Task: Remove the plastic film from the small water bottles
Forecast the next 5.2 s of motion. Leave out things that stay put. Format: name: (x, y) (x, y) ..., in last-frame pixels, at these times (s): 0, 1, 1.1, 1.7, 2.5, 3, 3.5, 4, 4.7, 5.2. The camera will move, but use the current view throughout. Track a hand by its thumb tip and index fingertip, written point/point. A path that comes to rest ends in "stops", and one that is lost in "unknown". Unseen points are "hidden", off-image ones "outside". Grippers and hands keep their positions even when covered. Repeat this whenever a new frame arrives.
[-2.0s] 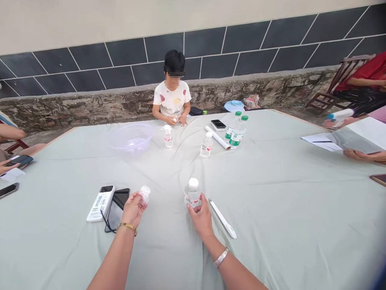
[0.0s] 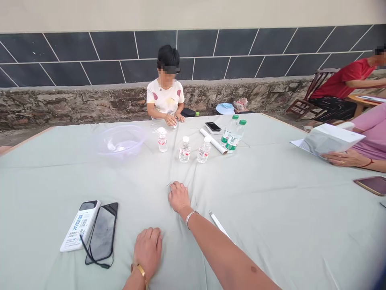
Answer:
small red-label water bottle: (162, 140) (165, 137) (165, 137) (181, 243) (183, 261) (182, 262) (184, 262) (184, 263) (185, 262) (193, 260)
clear plastic film: (162, 140) (165, 137) (165, 137) (181, 243) (183, 261) (182, 262) (184, 262) (184, 263) (185, 262) (193, 260)
white utility knife: (218, 225) (218, 225) (218, 225) (218, 225) (218, 225) (218, 225) (215, 220) (194, 230) (216, 226) (222, 237)
left hand: (157, 230)/(159, 232) (160, 241)/(162, 246) (161, 242)/(163, 246) (157, 236)/(158, 240) (165, 250)/(167, 263) (166, 250)/(168, 264) (168, 253)/(168, 270) (169, 253)/(170, 269) (175, 249)/(172, 263) (179, 249)/(178, 253)
right hand: (171, 192)/(170, 188) (160, 146)/(171, 140) (161, 145)/(170, 139) (179, 250)/(178, 235) (176, 249)/(178, 248) (186, 253)/(186, 246) (223, 232)/(222, 230) (199, 238)/(193, 234) (218, 237)/(214, 223) (199, 242)/(195, 237)

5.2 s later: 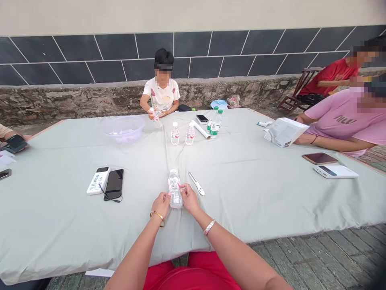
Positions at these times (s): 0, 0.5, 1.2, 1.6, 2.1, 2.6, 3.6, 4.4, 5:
small red-label water bottle: (175, 189) (168, 189) (167, 189) (167, 188) (171, 190) (170, 189) (171, 190) (168, 189) (164, 193)
clear plastic film: (175, 189) (168, 189) (167, 189) (167, 188) (171, 190) (170, 191) (173, 199) stops
left hand: (169, 193)/(169, 198) (164, 194)/(162, 193) (164, 194)/(162, 195) (163, 194)/(161, 195) (164, 198)/(162, 196) (165, 197)/(166, 201) (170, 197)/(166, 198) (167, 198)/(165, 198) (164, 193)/(161, 183)
right hand: (182, 188)/(181, 187) (177, 186)/(176, 193) (172, 199)/(177, 204) (174, 202)/(178, 209) (182, 207)/(186, 215) (178, 208)/(180, 211) (177, 185)/(179, 175) (176, 177)/(173, 172) (174, 186)/(170, 181)

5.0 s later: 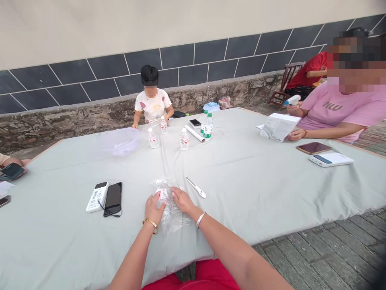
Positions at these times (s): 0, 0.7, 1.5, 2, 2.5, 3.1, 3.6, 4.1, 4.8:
small red-label water bottle: (163, 201) (151, 204) (151, 200) (164, 193) (171, 186) (170, 187) (174, 186) (182, 177) (173, 142)
clear plastic film: (171, 208) (166, 203) (161, 199) (156, 207) (153, 203) (156, 209) (155, 209) (151, 211) (144, 215)
left hand: (163, 202)/(159, 192) (141, 206)/(143, 210) (133, 208)/(137, 213) (140, 207)/(133, 201) (139, 216)/(139, 210) (137, 210)/(134, 214) (132, 213)/(128, 217) unknown
right hand: (172, 193)/(168, 188) (182, 182)/(178, 180) (147, 204)/(151, 189) (159, 202)/(162, 183) (169, 196)/(174, 186) (171, 196)/(177, 184) (172, 196)/(177, 189) (176, 183)/(181, 172) (156, 233)/(152, 229)

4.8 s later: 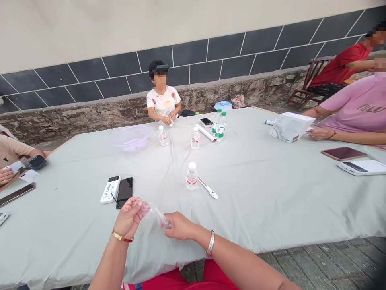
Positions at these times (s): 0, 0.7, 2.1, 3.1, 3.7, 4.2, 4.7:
small red-label water bottle: (163, 136) (163, 136) (163, 136) (165, 136) (173, 171) (179, 186) (179, 184)
clear plastic film: (155, 213) (162, 212) (148, 159) hidden hidden hidden hidden
clear plastic film: (163, 136) (163, 136) (163, 136) (165, 136) (173, 171) (179, 186) (179, 184)
left hand: (144, 203)/(139, 201) (160, 203)/(158, 204) (148, 157)/(146, 157) unknown
right hand: (166, 231)/(162, 226) (164, 216)/(160, 212) (183, 156)/(189, 153) (162, 145)/(168, 142) (172, 181)/(176, 175) (178, 198)/(181, 191) (178, 191)/(181, 187)

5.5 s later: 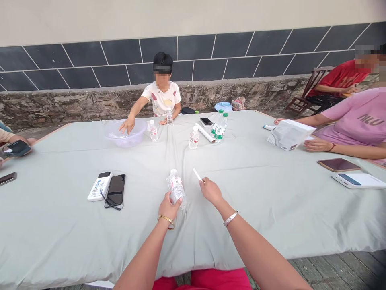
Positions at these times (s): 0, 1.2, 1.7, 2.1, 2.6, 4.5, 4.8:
small red-label water bottle: (176, 188) (177, 187) (176, 188) (185, 187) (173, 194) hidden (157, 199)
clear plastic film: (176, 188) (178, 191) (178, 191) (185, 189) (171, 200) (169, 203) (167, 203)
white utility knife: (198, 176) (206, 189) stops
left hand: (179, 198)/(170, 192) (176, 197)/(180, 190) (169, 199)/(172, 195) (185, 188)/(175, 184) unknown
right hand: (199, 182)/(198, 185) (172, 181)/(176, 177) (180, 180)/(180, 181) (193, 184)/(192, 182) (175, 186)/(174, 182) (183, 182)/(182, 178) (168, 191)/(169, 181)

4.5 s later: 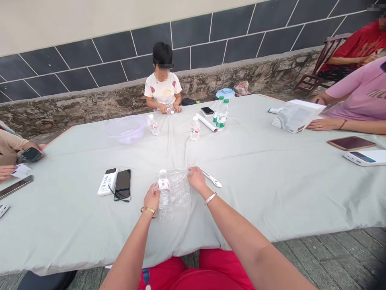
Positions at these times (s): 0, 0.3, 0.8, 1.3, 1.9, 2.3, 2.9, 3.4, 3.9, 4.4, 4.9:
small red-label water bottle: hidden (163, 190) (153, 191) (155, 190) (182, 180) (187, 181) (187, 158) (187, 158) (187, 158) (185, 153) (182, 128)
clear plastic film: (175, 194) (173, 194) (171, 194) (181, 189) (164, 194) (166, 195) (165, 193) (157, 192) (167, 180) (162, 189) (167, 196)
right hand: (187, 174)/(186, 170) (172, 182)/(173, 173) (179, 192)/(179, 183) (151, 194)/(151, 184) (175, 187)/(182, 168) (184, 181)/(185, 177) (189, 167)/(194, 158) (167, 203)/(167, 204) (172, 187)/(168, 176) (183, 159)/(189, 154) (179, 134)/(186, 130)

